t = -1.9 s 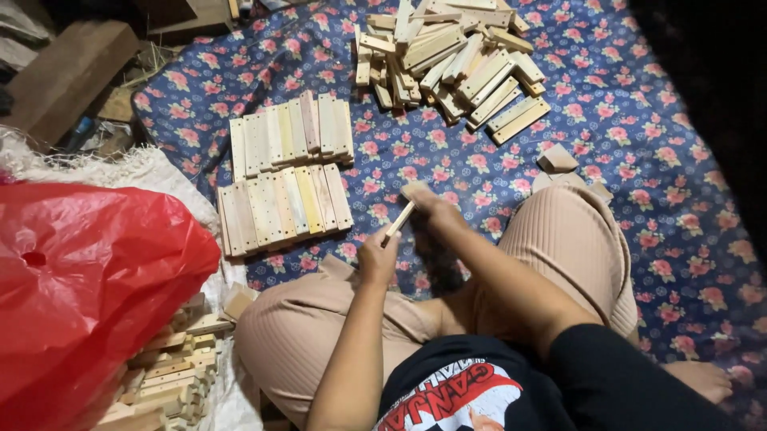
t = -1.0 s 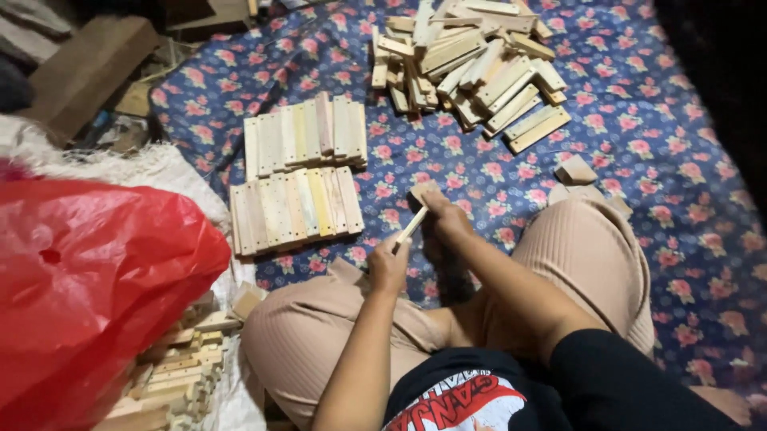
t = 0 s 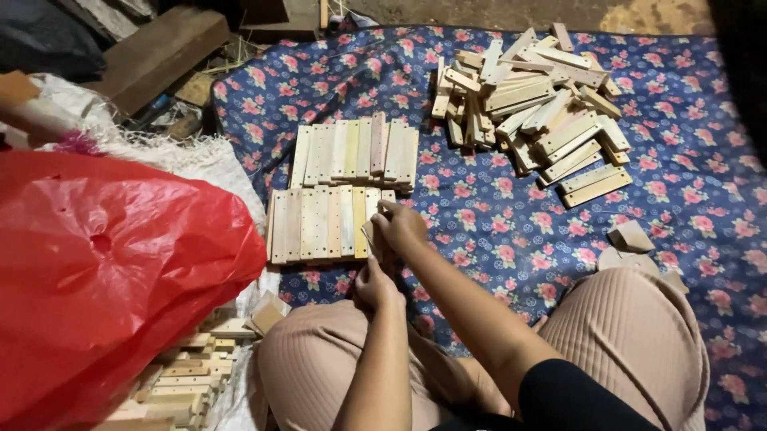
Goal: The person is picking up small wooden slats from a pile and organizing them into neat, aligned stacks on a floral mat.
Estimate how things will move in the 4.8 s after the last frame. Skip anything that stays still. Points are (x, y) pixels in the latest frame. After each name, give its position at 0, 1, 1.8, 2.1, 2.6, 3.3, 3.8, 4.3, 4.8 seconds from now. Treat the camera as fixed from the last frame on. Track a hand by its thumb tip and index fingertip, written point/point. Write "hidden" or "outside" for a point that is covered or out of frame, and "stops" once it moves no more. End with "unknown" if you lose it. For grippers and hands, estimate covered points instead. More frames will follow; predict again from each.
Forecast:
pale wooden slat with holes: (375, 218) (385, 204) stops
yellowish wooden slat with holes: (588, 178) (588, 178) (541, 232) (500, 252) (457, 258) stops
small piece of brown sandpaper: (374, 236) (575, 197) (645, 197) (536, 228) (494, 244) (446, 260) (467, 243) (485, 236) (488, 241)
left hand: (372, 250)/(368, 260) (517, 224)/(506, 208) (526, 241)/(526, 223) (488, 266)/(476, 229) (449, 277)/(436, 256) (439, 270)/(438, 265) (444, 273)/(435, 253) stops
right hand: (373, 218)/(378, 206) (578, 199)/(584, 190) (646, 204)/(648, 191) (565, 246)/(546, 209) (483, 251)/(474, 244) (448, 291)/(445, 264) (465, 264)/(462, 240) (483, 260)/(481, 235) (479, 241)/(473, 243)

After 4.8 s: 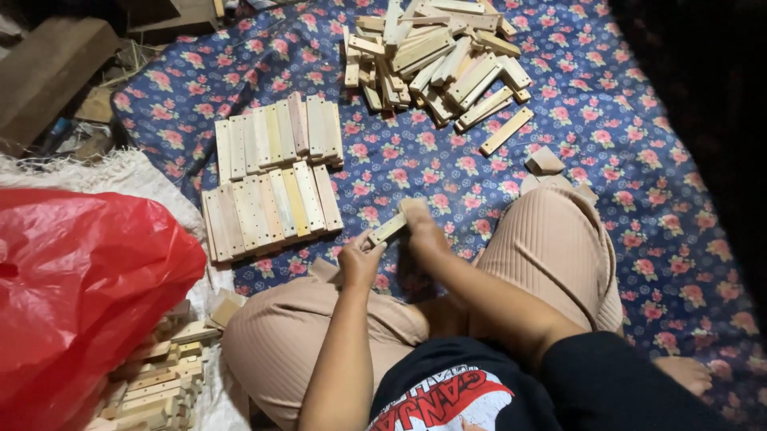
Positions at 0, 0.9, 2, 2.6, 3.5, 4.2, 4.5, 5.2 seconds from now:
small piece of brown sandpaper: (413, 210) (391, 219) (408, 202) (379, 224) (371, 231) (369, 230) (402, 206) (404, 202)
left hand: (383, 247)/(370, 231) (380, 246)/(370, 231) (381, 247)/(369, 232) (380, 248)/(376, 238) (364, 248)/(368, 245) (364, 245)/(372, 242) (383, 240)/(376, 231) (377, 244)/(373, 234)
right hand: (405, 212)/(402, 214) (393, 265)/(388, 225) (408, 225)/(405, 208) (389, 262)/(381, 233) (390, 254)/(369, 237) (381, 247)/(364, 233) (408, 224)/(392, 208) (404, 232)/(401, 207)

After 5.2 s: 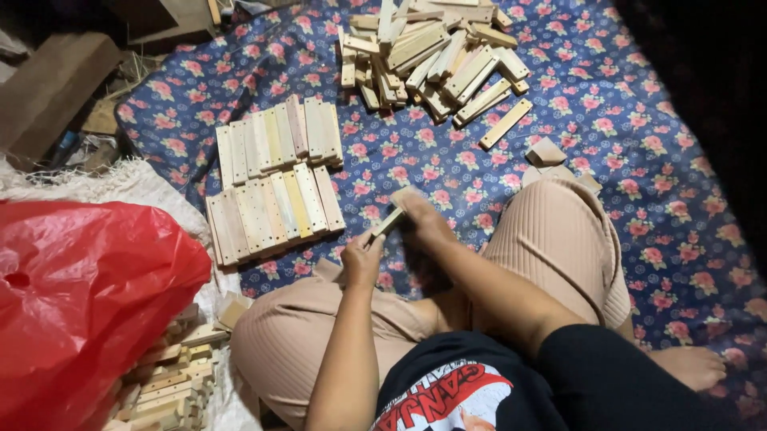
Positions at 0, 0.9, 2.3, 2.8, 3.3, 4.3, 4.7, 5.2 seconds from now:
small piece of brown sandpaper: (406, 198) (412, 190) (387, 222) (382, 218) (403, 201) (411, 192) (416, 199) (387, 209)
left hand: (380, 240)/(376, 230) (387, 234)/(379, 225) (379, 229)/(371, 216) stops
right hand: (407, 227)/(403, 202) (413, 224)/(412, 191) (397, 257)/(381, 223) (387, 220)/(377, 234) (410, 228)/(401, 207) (417, 220)/(406, 190) (412, 223)/(408, 199) (399, 235)/(389, 215)

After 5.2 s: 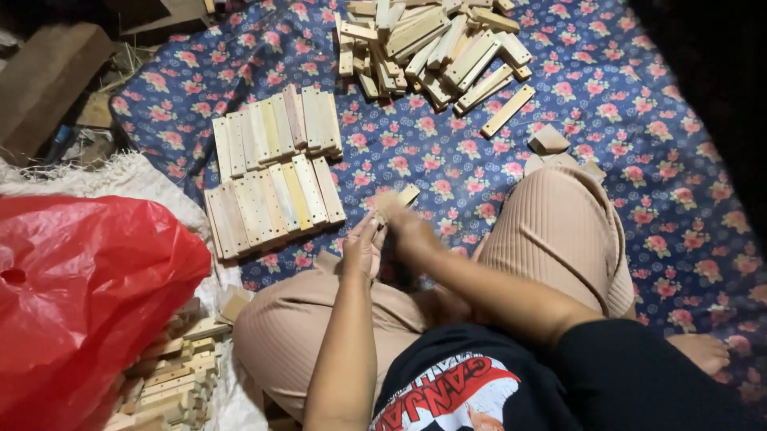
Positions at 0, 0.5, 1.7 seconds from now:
small piece of brown sandpaper: (387, 204) (374, 218) (387, 215)
left hand: (377, 220)/(371, 209) (371, 230)/(366, 223) (383, 233)/(381, 234)
right hand: (400, 230)/(389, 209) (388, 239)/(371, 222) (395, 222)/(385, 216)

